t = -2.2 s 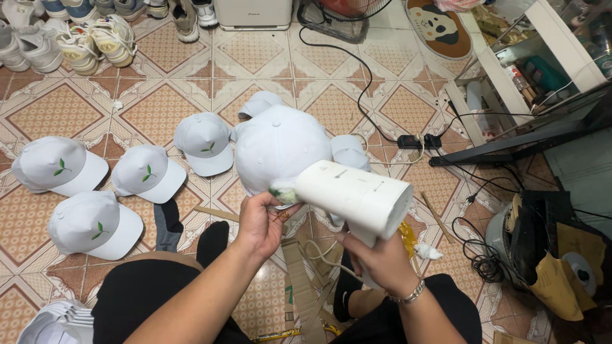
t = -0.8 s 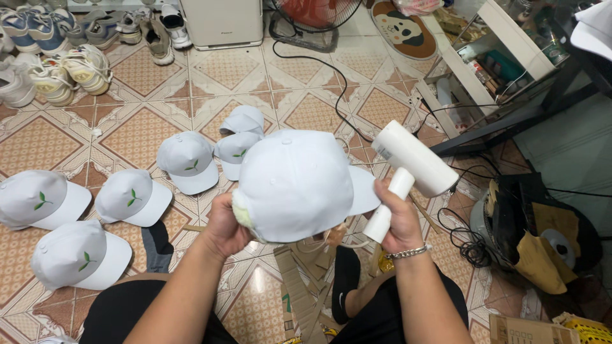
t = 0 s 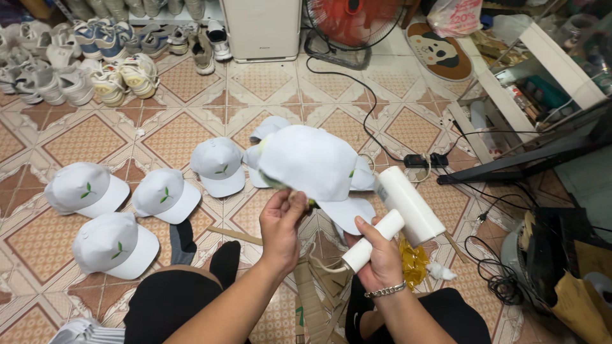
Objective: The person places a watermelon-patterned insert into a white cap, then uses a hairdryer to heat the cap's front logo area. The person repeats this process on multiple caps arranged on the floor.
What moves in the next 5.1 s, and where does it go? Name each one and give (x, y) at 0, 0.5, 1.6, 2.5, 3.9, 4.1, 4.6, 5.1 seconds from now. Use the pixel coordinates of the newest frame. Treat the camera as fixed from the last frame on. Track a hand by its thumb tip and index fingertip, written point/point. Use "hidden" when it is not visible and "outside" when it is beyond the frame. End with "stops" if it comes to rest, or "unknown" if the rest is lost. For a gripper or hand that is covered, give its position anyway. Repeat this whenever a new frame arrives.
white cap with green sprout logo: (311, 170) (301, 176) (293, 173) (298, 175) (305, 178) (308, 180) stops
white handheld steamer (hairdryer): (408, 206) (387, 203) (363, 204) (353, 218) (367, 210) (381, 197) (366, 212) (378, 198)
watermelon-patterned plush insert: (272, 180) (253, 175) (260, 179) (265, 181) (271, 182) (276, 182) stops
left hand: (300, 195)/(301, 189) (270, 183)/(276, 188) (295, 199)/(300, 208) (298, 206)/(302, 215) (309, 214)/(306, 224) (311, 218)/(307, 227) stops
right hand: (358, 222)/(371, 219) (345, 232)/(358, 226) (346, 242)/(354, 229) (351, 248)/(357, 227) (361, 243)/(367, 236) (361, 241)/(368, 235) (361, 247)/(366, 237) (363, 243)/(368, 236)

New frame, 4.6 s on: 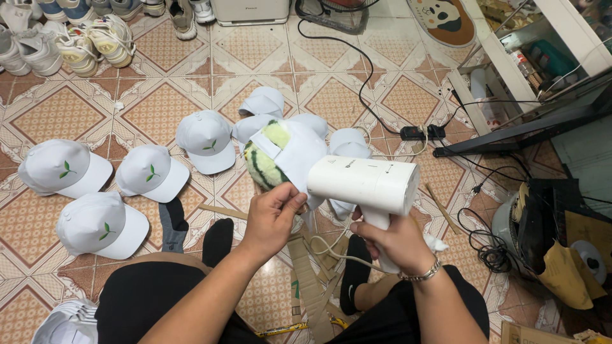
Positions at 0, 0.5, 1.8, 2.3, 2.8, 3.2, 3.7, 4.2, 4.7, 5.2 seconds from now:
white cap with green sprout logo: (300, 153) (303, 157) (300, 157) (295, 153) (318, 178) (316, 188) (316, 183) (316, 161) (318, 160) (285, 157)
white handheld steamer (hairdryer): (364, 185) (377, 170) (369, 180) (357, 195) (448, 155) (397, 159) (394, 169) (399, 173) (410, 159) (388, 166)
left hand: (305, 195)/(301, 204) (306, 197)/(301, 207) (302, 194)/(298, 206) (295, 193)/(295, 203) (265, 169)/(274, 169) (262, 164)/(276, 153) (258, 158)/(284, 157) (243, 165)/(280, 151) (279, 215)/(296, 176) (251, 197)/(263, 167)
right hand: (359, 223)/(364, 212) (361, 218)/(366, 211) (358, 226)/(364, 218) (355, 231)/(361, 217) (402, 181)/(410, 182) (371, 182)/(353, 178) (364, 181)/(345, 174) (362, 180)/(351, 172) (363, 174)/(364, 167) (365, 198)/(370, 194)

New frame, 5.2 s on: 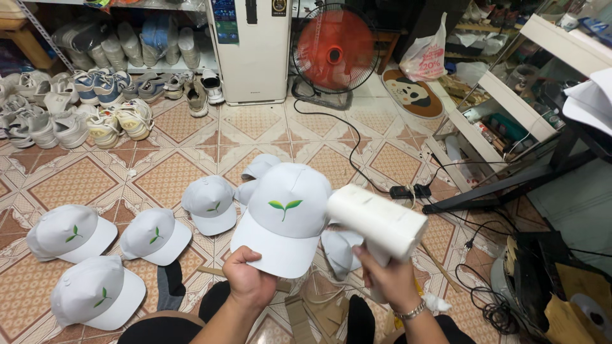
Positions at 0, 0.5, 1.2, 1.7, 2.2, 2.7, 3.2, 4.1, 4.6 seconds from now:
white cap with green sprout logo: (285, 215) (284, 220) (285, 224) (284, 227) (287, 228) (282, 227) stops
white handheld steamer (hairdryer): (377, 222) (347, 240) (358, 238) (354, 240) (367, 221) (355, 227) (348, 232) (363, 225) (348, 243)
left hand: (254, 252)/(265, 224) (259, 252)/(273, 230) (259, 258)/(279, 238) (260, 262)/(278, 239) (263, 261)/(279, 247) (266, 264)/(271, 258) (267, 264)/(272, 254) (262, 262)/(270, 258) (254, 265)/(268, 246)
right hand: (358, 251)/(363, 247) (354, 264)/(356, 237) (360, 263)/(363, 238) (359, 265)/(364, 242) (363, 261)/(366, 249) (354, 259)/(357, 239) (351, 262)/(353, 242) (359, 265)/(363, 254) (351, 270)/(356, 249)

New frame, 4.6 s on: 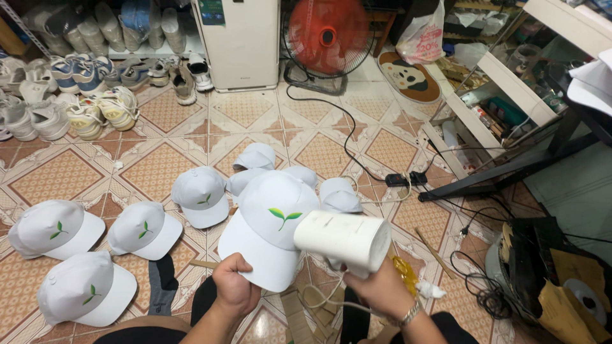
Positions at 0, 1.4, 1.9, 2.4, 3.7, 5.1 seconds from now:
white handheld steamer (hairdryer): (343, 240) (347, 227) (363, 218) (360, 228) (356, 224) (374, 216)
left hand: (247, 265)/(261, 244) (247, 260)/(261, 234) (250, 262)/(264, 242) (245, 265)/(266, 244) (257, 272)/(262, 268) (250, 251)/(260, 223)
right hand: (347, 268)/(351, 247) (341, 265)/(348, 250) (356, 262)/(359, 250) (360, 264)/(362, 249) (352, 263)/(356, 254) (357, 254)/(362, 245)

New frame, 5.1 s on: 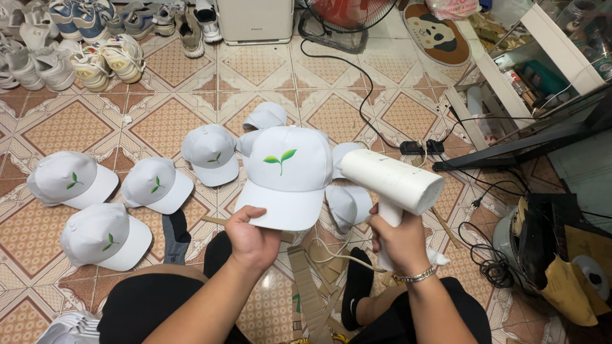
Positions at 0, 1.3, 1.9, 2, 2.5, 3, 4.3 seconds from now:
white cap with green sprout logo: (287, 174) (279, 178) (280, 177) (281, 176) (283, 178) (292, 178) (301, 182)
white handheld steamer (hairdryer): (391, 182) (342, 193) (346, 196) (338, 201) (353, 191) (342, 201) (358, 188)
left hand: (259, 210)/(270, 183) (280, 216)/(284, 206) (281, 219)/(286, 209) (282, 219)/(286, 210) (285, 219)/(285, 203) (299, 234)/(293, 198) (299, 238)/(297, 195)
right hand: (370, 219)/(376, 211) (334, 233)/(340, 226) (338, 229)/(345, 215) (334, 235)/(342, 216) (346, 228)/(355, 207) (344, 231)/(346, 211) (345, 221)/(354, 206)

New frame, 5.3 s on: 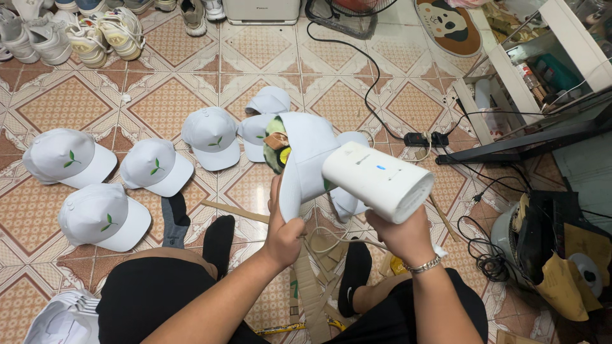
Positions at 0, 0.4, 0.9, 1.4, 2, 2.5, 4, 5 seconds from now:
white cap with green sprout logo: (306, 158) (307, 157) (307, 159) (308, 160) (307, 165) (172, 166) (24, 307) outside
white handheld steamer (hairdryer): (377, 181) (377, 191) (391, 185) (432, 174) (427, 173) (287, 195) (200, 233) (224, 256)
left hand: (301, 223)/(299, 171) (300, 223)/(296, 165) (297, 220)/(293, 164) (294, 218)/(293, 177) (293, 216)/(298, 189) (193, 224)/(202, 221) outside outside
right hand: (368, 214)/(374, 198) (369, 220)/(370, 204) (380, 219)/(385, 209) (393, 217)/(392, 206) (395, 220)/(392, 212) (273, 257)/(271, 240) (200, 300)/(205, 280) (229, 330)/(228, 319)

